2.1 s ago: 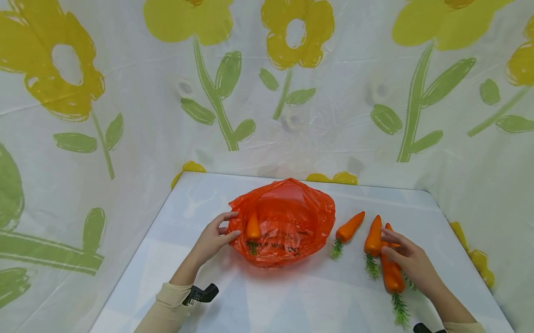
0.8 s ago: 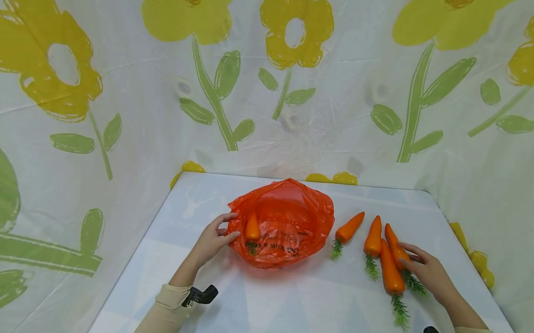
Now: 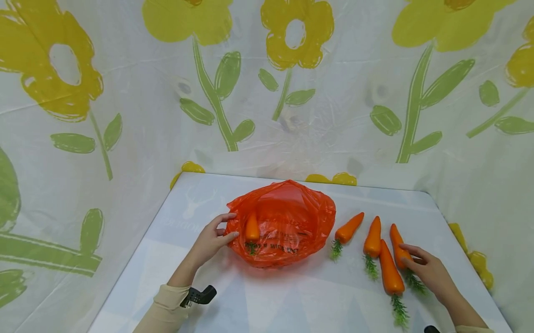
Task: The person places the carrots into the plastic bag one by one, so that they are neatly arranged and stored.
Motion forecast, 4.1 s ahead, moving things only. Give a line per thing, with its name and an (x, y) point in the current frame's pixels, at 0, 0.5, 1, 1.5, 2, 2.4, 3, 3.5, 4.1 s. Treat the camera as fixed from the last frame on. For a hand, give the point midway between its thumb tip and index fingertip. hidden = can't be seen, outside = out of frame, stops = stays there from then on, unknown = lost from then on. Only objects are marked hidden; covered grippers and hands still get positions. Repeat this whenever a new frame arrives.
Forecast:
orange toy carrot: (400, 252) (401, 252) (400, 251) (399, 250) (398, 246) (395, 244) (387, 243) (380, 242) (373, 243)
right hand: (400, 250) (399, 252) (399, 250) (400, 248) (398, 246) (395, 245) (388, 244) (380, 243) (375, 243)

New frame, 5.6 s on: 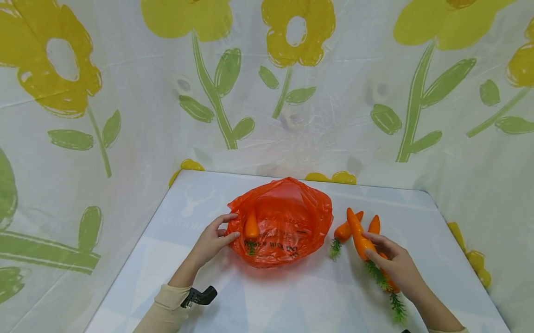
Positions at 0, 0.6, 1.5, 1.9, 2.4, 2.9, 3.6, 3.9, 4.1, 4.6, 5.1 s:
orange toy carrot: (360, 239) (358, 235) (353, 231) (351, 228) (343, 224) (335, 223) (318, 222) (314, 223) (310, 223) (304, 223) (298, 224)
right hand: (363, 242) (361, 239) (358, 237) (355, 233) (348, 228) (340, 227) (322, 228) (317, 227) (314, 228) (307, 228) (301, 229)

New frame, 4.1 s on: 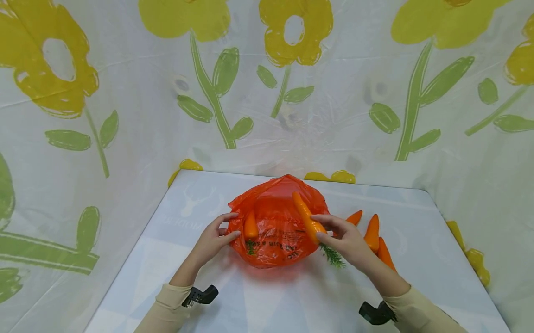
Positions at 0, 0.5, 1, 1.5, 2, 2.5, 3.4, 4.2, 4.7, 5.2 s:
orange toy carrot: (309, 222) (303, 222) (297, 223) (286, 223) (282, 221) (278, 220) (272, 215) (268, 218) (265, 220) (261, 223)
right hand: (312, 227) (306, 228) (299, 228) (289, 227) (284, 226) (279, 222) (271, 215) (265, 218) (263, 219) (259, 224)

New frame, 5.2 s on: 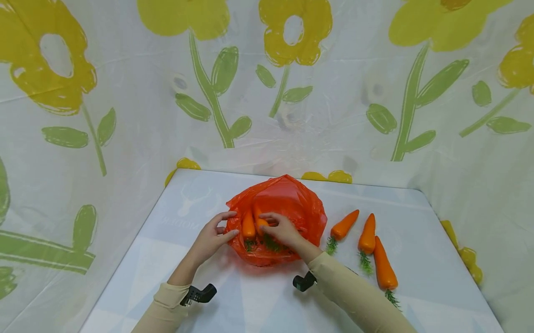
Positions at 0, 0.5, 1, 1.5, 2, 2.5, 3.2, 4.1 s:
right hand: (257, 223) (253, 228) (252, 228) (254, 224) (256, 224) (261, 221) (263, 224) (275, 225)

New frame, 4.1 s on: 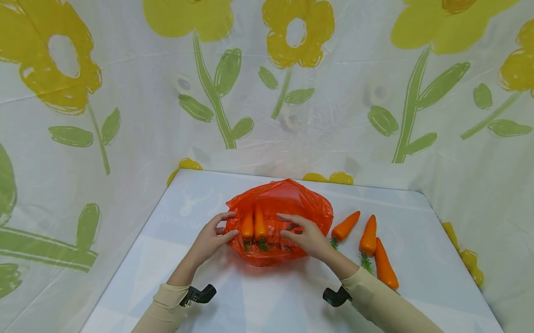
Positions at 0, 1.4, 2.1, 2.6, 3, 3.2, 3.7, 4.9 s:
right hand: (277, 225) (298, 225) (311, 229) (322, 228) (328, 229) (331, 231) (344, 233) (367, 241)

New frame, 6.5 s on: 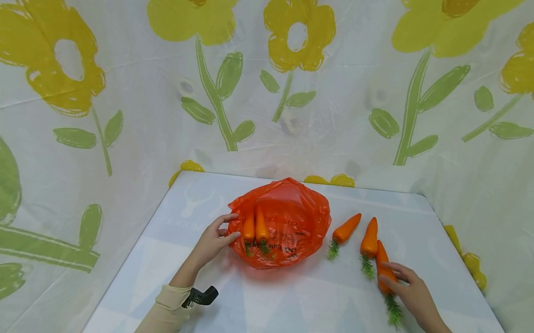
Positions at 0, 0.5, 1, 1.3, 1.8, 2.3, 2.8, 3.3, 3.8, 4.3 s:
orange toy carrot: (385, 271) (384, 271) (386, 264) (386, 263) (387, 263) (387, 259) (384, 253) (376, 253) (370, 251) (364, 248)
right hand: (380, 268) (378, 271) (382, 266) (383, 265) (385, 264) (385, 260) (382, 256) (375, 256) (369, 255) (364, 252)

